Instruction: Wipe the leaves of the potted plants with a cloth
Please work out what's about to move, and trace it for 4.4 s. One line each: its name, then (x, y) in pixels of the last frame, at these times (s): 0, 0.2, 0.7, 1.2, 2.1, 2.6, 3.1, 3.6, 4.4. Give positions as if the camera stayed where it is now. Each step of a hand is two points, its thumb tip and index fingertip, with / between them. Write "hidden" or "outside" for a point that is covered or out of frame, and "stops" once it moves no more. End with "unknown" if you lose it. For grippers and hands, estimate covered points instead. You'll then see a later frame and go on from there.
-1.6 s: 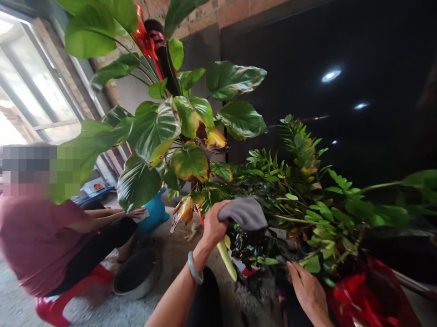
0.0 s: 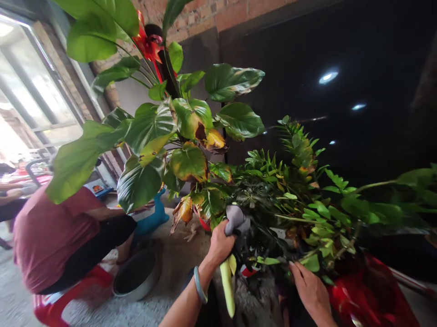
gray and yellow cloth: (234, 227) (234, 218) (251, 217) (250, 215) (261, 244) (265, 244) (259, 250) (241, 211) (239, 238)
left hand: (233, 236)/(235, 233) (234, 228)/(236, 223) (252, 236)/(255, 215) (244, 230)/(246, 212) (249, 254)/(258, 244) (249, 253)/(258, 239) (244, 259)/(254, 244) (229, 220)/(231, 202) (234, 245)/(238, 240)

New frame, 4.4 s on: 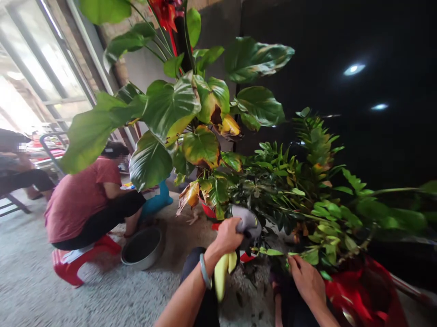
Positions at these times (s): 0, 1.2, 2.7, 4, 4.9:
gray and yellow cloth: (244, 225) (258, 238) (224, 188) (251, 223) (254, 222)
left hand: (239, 231)/(243, 227) (239, 247)/(240, 221) (224, 194)/(218, 190) (246, 226)/(245, 217) (256, 238)/(246, 218)
right hand: (290, 256)/(285, 263) (258, 250)/(258, 251) (252, 224)/(255, 237) unknown

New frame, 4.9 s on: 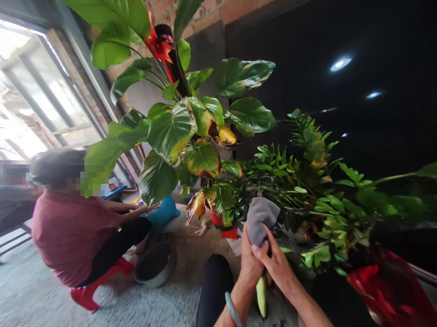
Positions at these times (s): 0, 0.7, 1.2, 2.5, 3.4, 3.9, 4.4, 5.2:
gray and yellow cloth: (260, 225) (283, 236) (264, 229) (292, 210) (271, 262) (293, 247) (308, 226) (281, 258)
left hand: (264, 241)/(252, 223) (242, 242)/(239, 232) (238, 233)/(240, 228) (248, 236)/(250, 231) (245, 233)/(247, 231) (240, 232)/(242, 227) (242, 232)/(243, 228) (247, 236)/(244, 232)
right hand: (257, 244)/(260, 225) (275, 225)/(280, 225) (260, 222)/(262, 219) (283, 206)/(291, 205) (268, 254)/(272, 249) (288, 233)/(293, 233) (298, 213)/(306, 210) (278, 247)/(281, 244)

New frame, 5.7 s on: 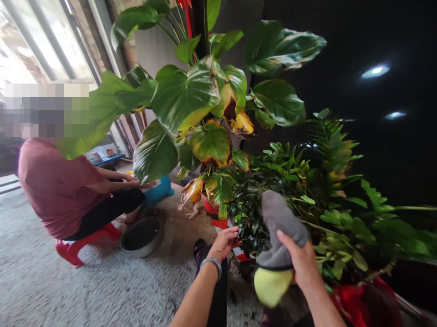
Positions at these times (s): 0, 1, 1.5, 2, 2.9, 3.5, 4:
gray and yellow cloth: (279, 243) (272, 235) (261, 240) (255, 247) (249, 234) (249, 235) (252, 219)
right hand: (279, 232)/(282, 229) (266, 225)/(269, 219) (253, 227)/(256, 220) (249, 241)/(247, 232) (243, 228)/(244, 217) (245, 234)/(245, 221) (249, 219)/(253, 207)

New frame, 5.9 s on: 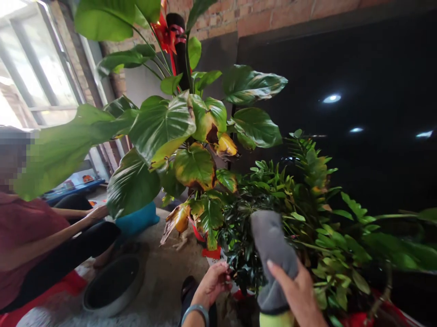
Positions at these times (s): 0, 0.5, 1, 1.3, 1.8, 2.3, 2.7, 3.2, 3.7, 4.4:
gray and yellow cloth: (274, 263) (294, 257) (314, 267) (277, 311) (291, 310) (276, 289) (310, 260) (300, 282) (288, 295) (306, 276)
right hand: (272, 263)/(274, 254) (292, 250)/(294, 248) (307, 260)/(314, 259) (282, 312)/(281, 299) (291, 306)/(292, 307) (275, 271)/(279, 268) (309, 248)/(316, 246) (296, 271)/(300, 263) (286, 297)/(290, 284) (305, 268)/(315, 263)

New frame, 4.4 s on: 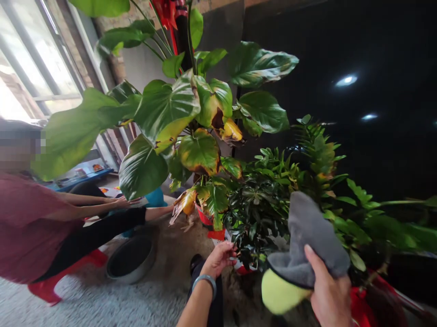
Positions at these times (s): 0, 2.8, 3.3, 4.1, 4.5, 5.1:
gray and yellow cloth: (305, 253) (258, 265) (246, 282) (236, 259) (240, 275) (227, 202)
left hand: (235, 245)/(232, 247) (234, 248)/(231, 251) (229, 247)/(227, 247) (236, 270)/(238, 264) (233, 267)/(240, 265) (225, 213)/(224, 200)
right hand: (304, 245)/(314, 242) (253, 252)/(252, 236) (243, 275)/(241, 261) (239, 301)/(236, 265) (239, 303)/(241, 268) (265, 224)/(270, 223)

